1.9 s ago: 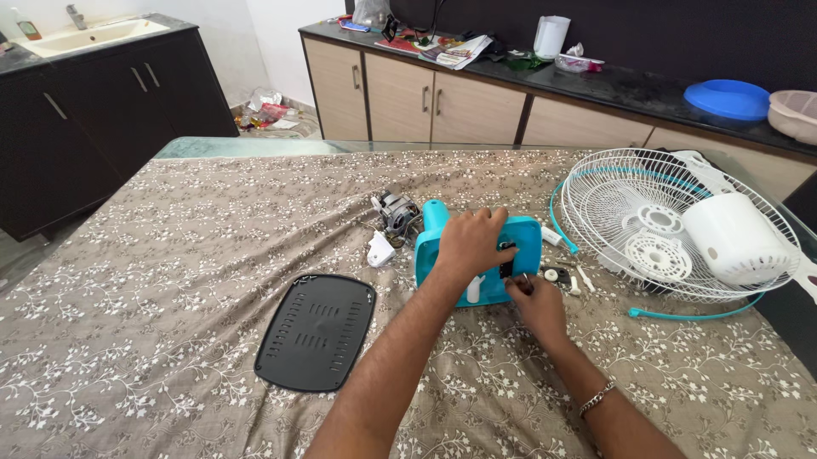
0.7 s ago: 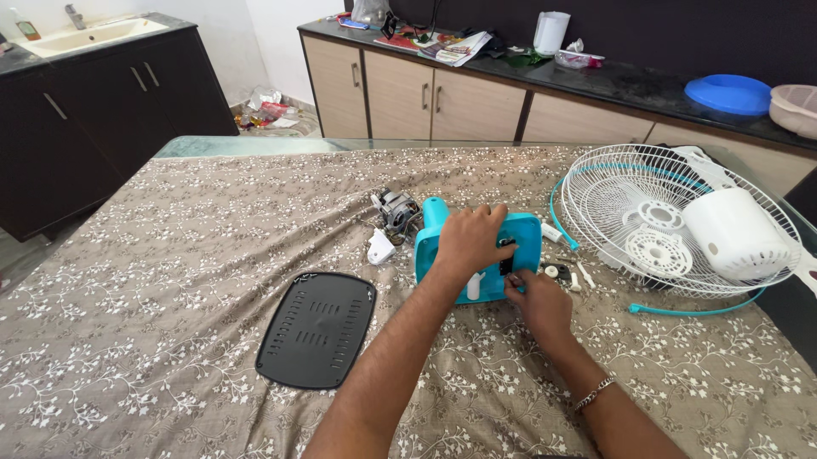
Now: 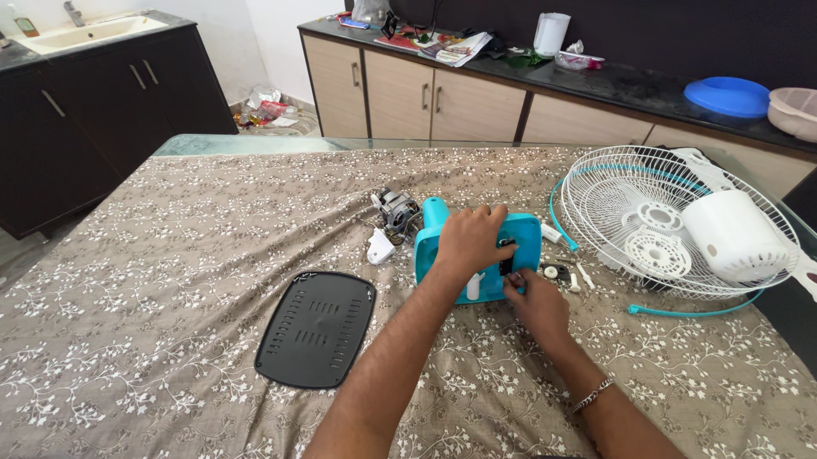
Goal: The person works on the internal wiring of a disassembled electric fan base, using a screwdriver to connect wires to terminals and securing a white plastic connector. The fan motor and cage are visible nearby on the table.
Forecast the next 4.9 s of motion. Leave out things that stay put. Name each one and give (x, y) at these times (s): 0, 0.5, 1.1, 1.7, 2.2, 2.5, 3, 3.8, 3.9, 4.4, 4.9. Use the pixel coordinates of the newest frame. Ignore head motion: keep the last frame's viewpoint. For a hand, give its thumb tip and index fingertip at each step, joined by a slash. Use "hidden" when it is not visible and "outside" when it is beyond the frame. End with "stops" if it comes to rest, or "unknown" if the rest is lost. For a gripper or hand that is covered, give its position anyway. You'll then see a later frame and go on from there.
green-handled screwdriver: (517, 280) (517, 282) (516, 283) (517, 284) (516, 282) (517, 281) (524, 288) (468, 311) (465, 311) (471, 305) (525, 278)
left hand: (514, 250)/(494, 220) (514, 250)/(493, 220) (513, 252)/(494, 221) (513, 251)/(494, 222) (514, 250)/(494, 221) (514, 252)/(494, 221) (512, 249)/(519, 216) (411, 303)/(410, 295) (384, 290)/(380, 285) (359, 292)/(357, 290) (367, 301)/(366, 287)
right hand: (503, 283)/(516, 281) (504, 282)/(515, 281) (501, 287)/(517, 280) (502, 289)/(515, 284) (501, 287)/(516, 286) (504, 286)/(516, 282) (508, 289)/(512, 282) (449, 318)/(444, 320) (444, 319)/(442, 320) (454, 313)/(452, 313) (502, 271)/(513, 267)

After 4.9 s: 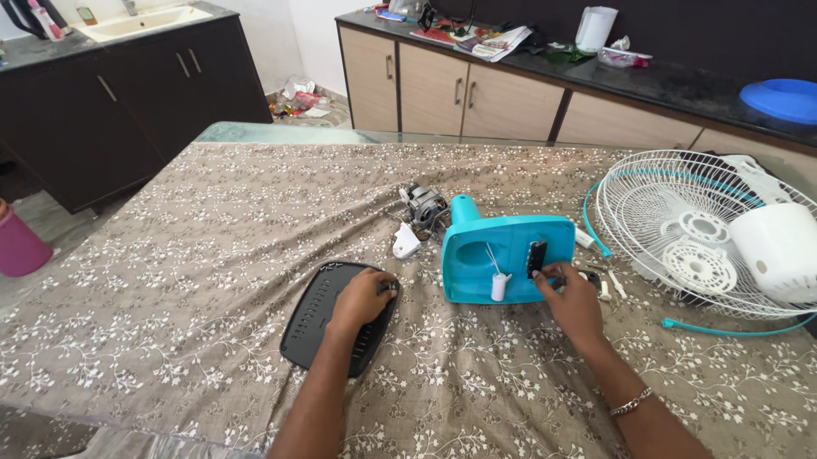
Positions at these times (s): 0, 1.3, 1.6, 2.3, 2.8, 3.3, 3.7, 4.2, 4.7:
green-handled screwdriver: (557, 282) (550, 320) (546, 332) (555, 300) (646, 320) (599, 308) (555, 297) (533, 291) (511, 286)
black switch block with white buttons: (536, 259) (537, 271) (541, 280) (525, 289) (617, 310) (627, 339) stops
left hand: (394, 293)/(393, 279) (451, 228)/(446, 221) (493, 259)/(483, 241) (516, 300)/(517, 283) (459, 245)/(437, 236) (460, 263)/(445, 249) (464, 266)/(443, 257) stops
right hand: (532, 272)/(544, 269) (547, 271)/(531, 271) (548, 287)/(530, 274) (532, 303)/(533, 285) (613, 328)/(624, 327) (633, 332)/(649, 318) (534, 305)/(540, 293) (485, 295)/(507, 275) (486, 287)/(503, 263)

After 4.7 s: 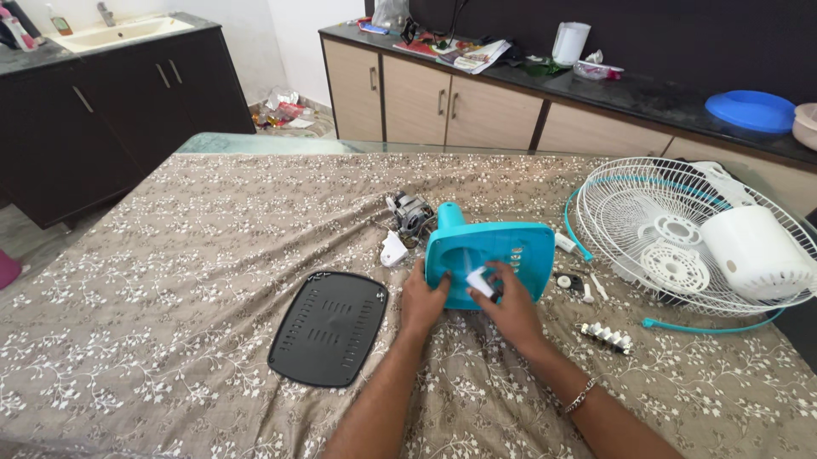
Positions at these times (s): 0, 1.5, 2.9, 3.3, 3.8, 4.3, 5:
green-handled screwdriver: (495, 289) (493, 312) hidden hidden hidden (518, 299) (495, 290)
white cylindrical capacitor with leads: (480, 282) (460, 299) (460, 299) (460, 299) (459, 293) (472, 299) (481, 309)
left hand: (449, 274)/(433, 264) (401, 263)/(379, 228) (425, 285)/(394, 261) (431, 276)/(416, 264) (472, 298)/(451, 275) (481, 300)/(464, 275) (456, 281)/(431, 253)
right hand: (471, 291)/(487, 267) (478, 316)/(475, 310) (526, 284)/(516, 281) (531, 282)/(518, 280) (507, 309)/(500, 291) (497, 295)/(499, 293) (480, 284)/(470, 285)

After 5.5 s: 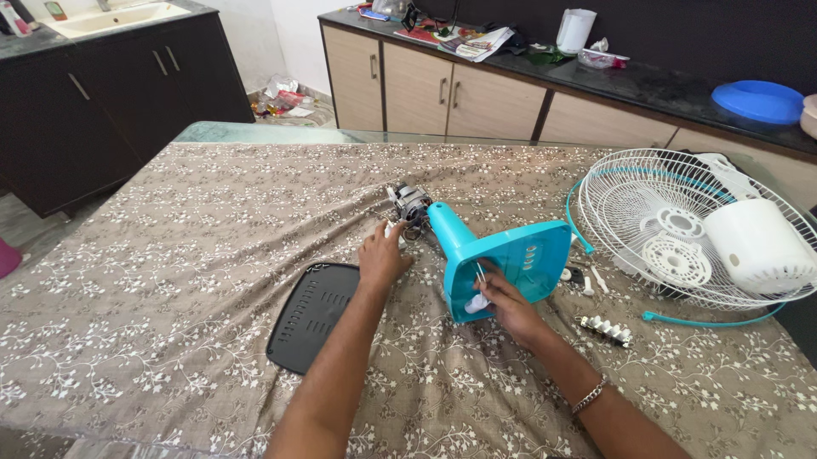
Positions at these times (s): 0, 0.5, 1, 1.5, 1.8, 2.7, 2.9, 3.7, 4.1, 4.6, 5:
teal plastic fan base: (497, 261) (493, 258) (488, 259) (488, 259) (485, 257) (496, 252) (493, 258) (507, 263) (509, 268) (506, 270) (527, 271)
white plastic fan neck joint: (393, 233) (378, 217) (364, 224) (363, 216) (365, 214) hidden hidden (448, 226) stops
metal fan motor: (410, 204) (410, 204) (410, 204) (410, 204) (410, 204) (410, 204) (410, 204) (411, 201) (408, 212) (383, 212) (410, 207)
left hand: (410, 261)/(402, 221) (386, 240)/(387, 223) (397, 241)/(402, 212) (399, 236)/(398, 216) (391, 227)/(396, 222) (403, 253)/(403, 211) (414, 251)/(403, 218) (394, 209)/(417, 192) (400, 229)/(430, 213) (404, 224)/(390, 199) (468, 234)/(464, 214)
right hand: (485, 286)/(477, 288) (498, 282)/(489, 280) (504, 281)/(493, 277) (493, 276)/(492, 268) (450, 321)/(481, 267) (466, 285)/(486, 267) (455, 295)/(477, 278) (458, 302)/(481, 282) (462, 311)/(483, 293) (448, 300)/(477, 280) (490, 279)/(484, 272)

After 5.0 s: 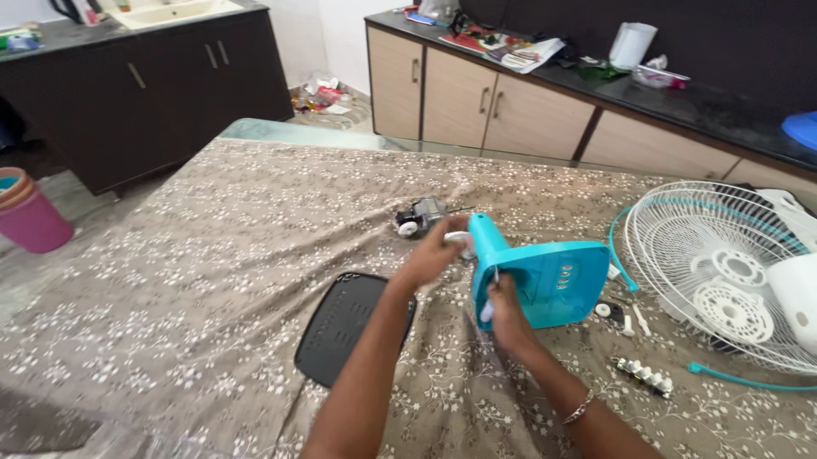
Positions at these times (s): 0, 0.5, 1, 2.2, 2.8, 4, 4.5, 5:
teal plastic fan base: (530, 278) (511, 265) (495, 259) (483, 257) stops
green-handled screwdriver: hidden (533, 373) hidden (531, 370) hidden (531, 366) (546, 357) (561, 348)
white cylindrical capacitor with leads: (488, 311) (499, 327) hidden (496, 327) hidden hidden (520, 375) (569, 338)
left hand: (470, 240)/(467, 220) (464, 255)/(456, 235) (454, 272)/(442, 276) (469, 271)/(470, 276) (465, 267)/(470, 276) (462, 274)/(469, 266) (475, 273)/(476, 264) (479, 281)/(478, 275)
right hand: (493, 285)/(486, 277) (498, 288)/(489, 299) (486, 288)/(485, 291) (476, 288)/(471, 283) (475, 290)/(471, 284) (500, 282)/(496, 285) (496, 319)/(487, 326) (546, 291)/(535, 297)

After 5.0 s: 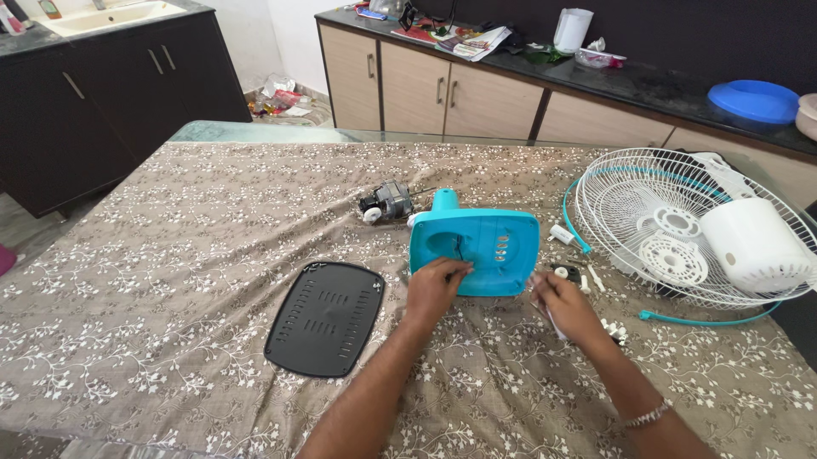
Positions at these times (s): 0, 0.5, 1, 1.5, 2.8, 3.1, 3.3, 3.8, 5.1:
white cylindrical capacitor with leads: (559, 326) (495, 309) hidden hidden hidden hidden hidden hidden hidden
left hand: (469, 271)/(469, 265) (470, 262)/(468, 256) (478, 277)/(481, 270) (455, 260)/(459, 260) (456, 269)/(456, 260) (474, 280)/(470, 269) (477, 283)/(477, 277) (467, 283)/(469, 277) (469, 287)/(472, 273)
right hand: (536, 280)/(526, 286) (494, 270)/(486, 263) (489, 281)/(488, 275) (485, 284)/(485, 276) (490, 281)/(490, 274) (496, 274)/(495, 268) (489, 281)/(486, 273) (479, 290)/(481, 278) (482, 288)/(483, 280)

